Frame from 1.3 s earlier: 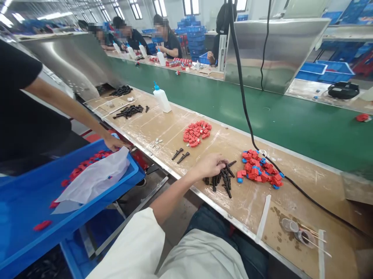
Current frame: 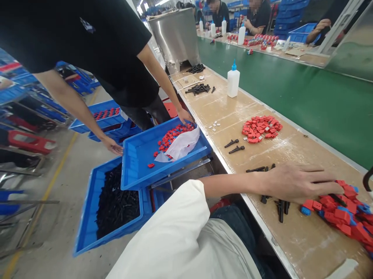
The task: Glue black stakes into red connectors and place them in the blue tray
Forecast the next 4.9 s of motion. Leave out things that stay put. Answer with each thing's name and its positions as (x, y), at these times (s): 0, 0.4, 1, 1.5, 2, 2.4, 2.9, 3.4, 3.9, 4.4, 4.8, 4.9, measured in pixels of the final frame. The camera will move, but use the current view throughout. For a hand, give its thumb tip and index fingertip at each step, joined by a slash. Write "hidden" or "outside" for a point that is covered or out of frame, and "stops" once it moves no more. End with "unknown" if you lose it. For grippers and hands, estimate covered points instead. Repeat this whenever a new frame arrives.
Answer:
black plastic stake: (338, 199) (356, 244) outside outside outside outside outside outside outside outside outside outside

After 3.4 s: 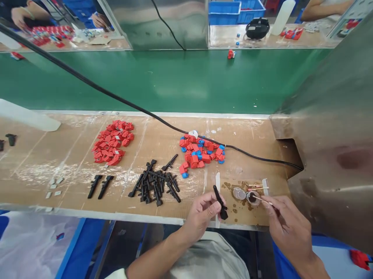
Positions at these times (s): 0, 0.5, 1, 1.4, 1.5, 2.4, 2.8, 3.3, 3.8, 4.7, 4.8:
black plastic stake: (220, 202) (224, 198) (233, 201) (238, 202) (240, 204) (240, 211) (237, 213) (233, 210) (232, 209) (186, 216) (176, 218)
wooden cotton swab: (263, 200) (271, 202) (272, 200) (285, 218) (280, 230) (255, 239) (263, 248) (248, 239) (249, 224) (251, 204) (251, 202)
left hand: (221, 204)/(223, 209) (226, 198)/(227, 198) (234, 201)/(236, 201) (240, 201)/(241, 200) (241, 203)/(243, 201) (245, 215)/(241, 213) (242, 219)/(240, 216) (238, 215)/(237, 213) (235, 212)/(237, 210) (181, 221)/(191, 216) (169, 223)/(182, 217)
right hand: (266, 203)/(259, 199) (272, 202)/(267, 200) (274, 196)/(272, 198) (289, 220)/(282, 218) (285, 231)/(278, 229) (276, 255)/(257, 250) (274, 250)/(259, 246) (265, 252)/(250, 253) unknown

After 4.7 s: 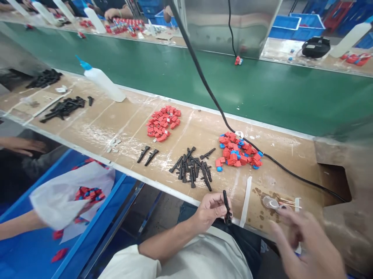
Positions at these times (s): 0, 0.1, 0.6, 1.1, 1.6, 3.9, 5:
black plastic stake: (227, 208) (219, 206) (202, 202) (203, 199) (204, 190) (212, 196) (225, 199)
red and blue connector: hidden hidden hidden (226, 181) (228, 186) hidden (240, 215)
left hand: (227, 209)/(227, 209) (218, 208)/(219, 208) (197, 204)/(203, 204) (200, 200)/(207, 199) (203, 192)/(209, 191) (210, 198)/(220, 195) (230, 200)/(224, 202)

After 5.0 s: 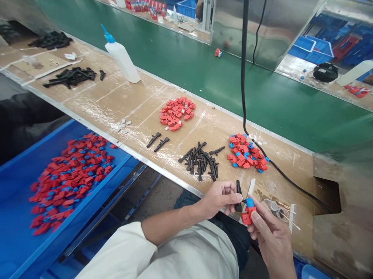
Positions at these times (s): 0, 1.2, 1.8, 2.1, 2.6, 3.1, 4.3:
black plastic stake: (238, 195) (250, 214) (268, 231) (251, 231) (284, 263) (278, 250) outside
red and blue connector: (248, 212) (268, 250) (268, 250) (249, 253) outside (282, 278) outside
left hand: (247, 197)/(235, 198) (261, 231)/(244, 210) (279, 255)/(262, 228) unknown
right hand: (252, 213)/(248, 198) outside/(251, 231) (253, 251)/(274, 240) (238, 252)/(253, 238) outside (279, 274)/(284, 271) outside

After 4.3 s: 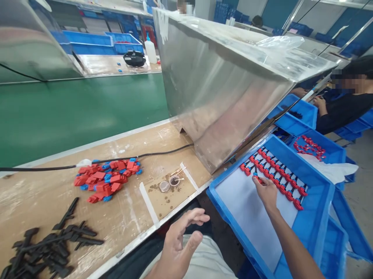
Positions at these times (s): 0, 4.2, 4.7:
left hand: (197, 233)/(201, 211) outside outside

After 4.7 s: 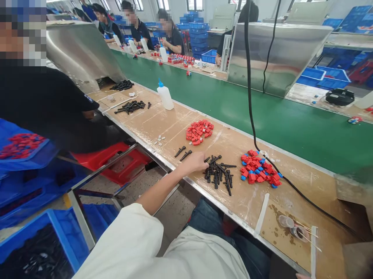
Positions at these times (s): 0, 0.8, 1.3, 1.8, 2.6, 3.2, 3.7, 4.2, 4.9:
wooden cotton swab: (310, 242) (310, 242) (310, 242) (318, 249) (317, 248) (320, 248) (329, 254) (313, 259) (297, 252)
black plastic stake: (206, 160) (279, 235) (275, 222) (275, 222) (278, 220) (281, 221) (281, 220) (284, 226) (280, 225)
left hand: (205, 165)/(204, 166) (284, 231)/(277, 230) (281, 223)/(276, 227) (282, 221)/(275, 224) (286, 220)/(277, 222) (288, 220)/(280, 223) (289, 220)/(281, 224) (291, 224)/(284, 229) (289, 225)/(282, 231)

